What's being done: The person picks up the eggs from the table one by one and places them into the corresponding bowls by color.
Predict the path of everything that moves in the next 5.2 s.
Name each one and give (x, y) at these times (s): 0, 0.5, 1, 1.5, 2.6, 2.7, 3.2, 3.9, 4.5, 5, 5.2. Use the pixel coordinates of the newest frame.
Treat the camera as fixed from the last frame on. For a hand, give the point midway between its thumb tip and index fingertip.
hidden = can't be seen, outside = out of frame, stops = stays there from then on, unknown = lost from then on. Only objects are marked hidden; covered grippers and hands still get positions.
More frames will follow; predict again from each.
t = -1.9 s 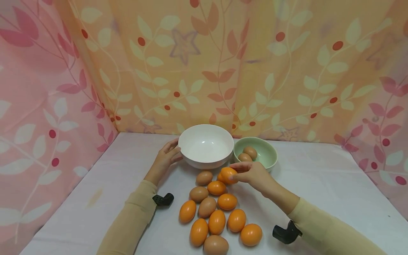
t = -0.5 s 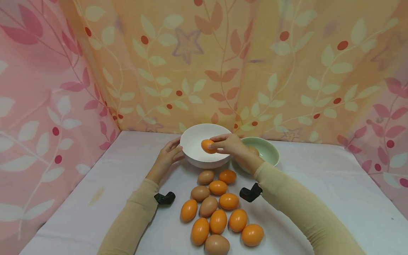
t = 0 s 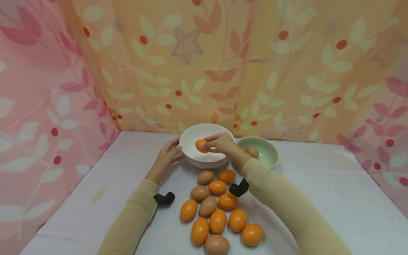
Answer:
orange egg: (203, 146) (202, 147) (200, 154) (201, 156) (204, 154) stops
right hand: (201, 143) (200, 145) (198, 153) (199, 156) (204, 148) (207, 150) (220, 161) (230, 167) (229, 172) stops

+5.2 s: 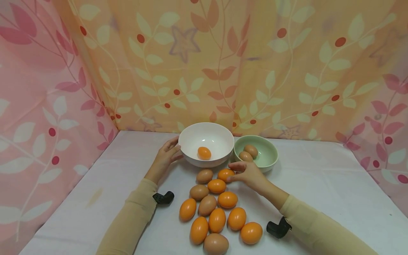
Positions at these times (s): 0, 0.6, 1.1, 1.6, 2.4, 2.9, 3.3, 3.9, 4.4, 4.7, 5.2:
orange egg: (226, 176) (227, 177) (227, 177) (227, 173) (219, 160) (215, 147) (213, 142) (211, 139) (209, 138) (209, 137) (205, 138)
right hand: (227, 172) (225, 177) (226, 176) (227, 172) (219, 159) (213, 146) (211, 140) (209, 138) (208, 136) (208, 135) (204, 137)

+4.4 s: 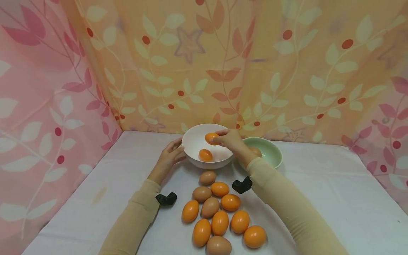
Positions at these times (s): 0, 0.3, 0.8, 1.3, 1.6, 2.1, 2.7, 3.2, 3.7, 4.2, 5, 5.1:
orange egg: (212, 139) (212, 138) (209, 139) (209, 141) (210, 142) (210, 145) stops
right hand: (211, 137) (211, 136) (208, 138) (208, 140) (209, 141) (209, 144) (209, 145) (209, 146) (209, 142) (217, 151) (224, 165) (225, 167)

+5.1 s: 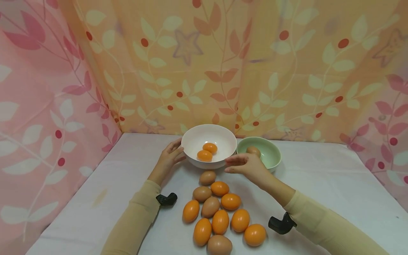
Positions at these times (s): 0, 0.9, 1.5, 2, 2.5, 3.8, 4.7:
orange egg: (220, 188) (220, 188) (219, 188) (219, 188) (220, 188) (216, 176) (211, 156)
right hand: (225, 166) (224, 181) (220, 186) (219, 187) (218, 187) (216, 175) (213, 153)

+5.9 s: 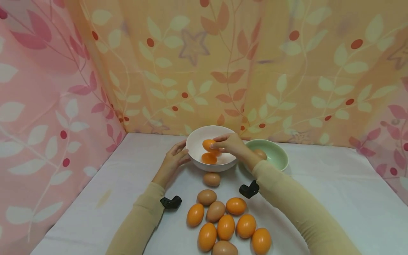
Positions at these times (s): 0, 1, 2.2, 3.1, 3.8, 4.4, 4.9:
right hand: (211, 144) (207, 145) (207, 151) (213, 147) (235, 166) (240, 184) (241, 191)

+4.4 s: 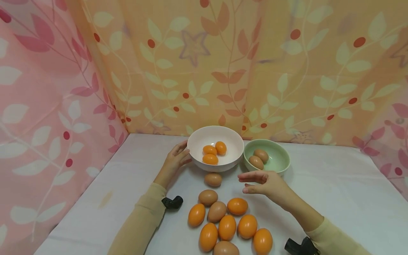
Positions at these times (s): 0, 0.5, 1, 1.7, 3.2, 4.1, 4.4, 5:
orange egg: (237, 206) (237, 206) (237, 206) (238, 206) (239, 203) (230, 180) (227, 169) (218, 154)
right hand: (241, 184) (242, 191) (241, 196) (238, 202) (240, 201) (231, 178) (227, 167) (218, 151)

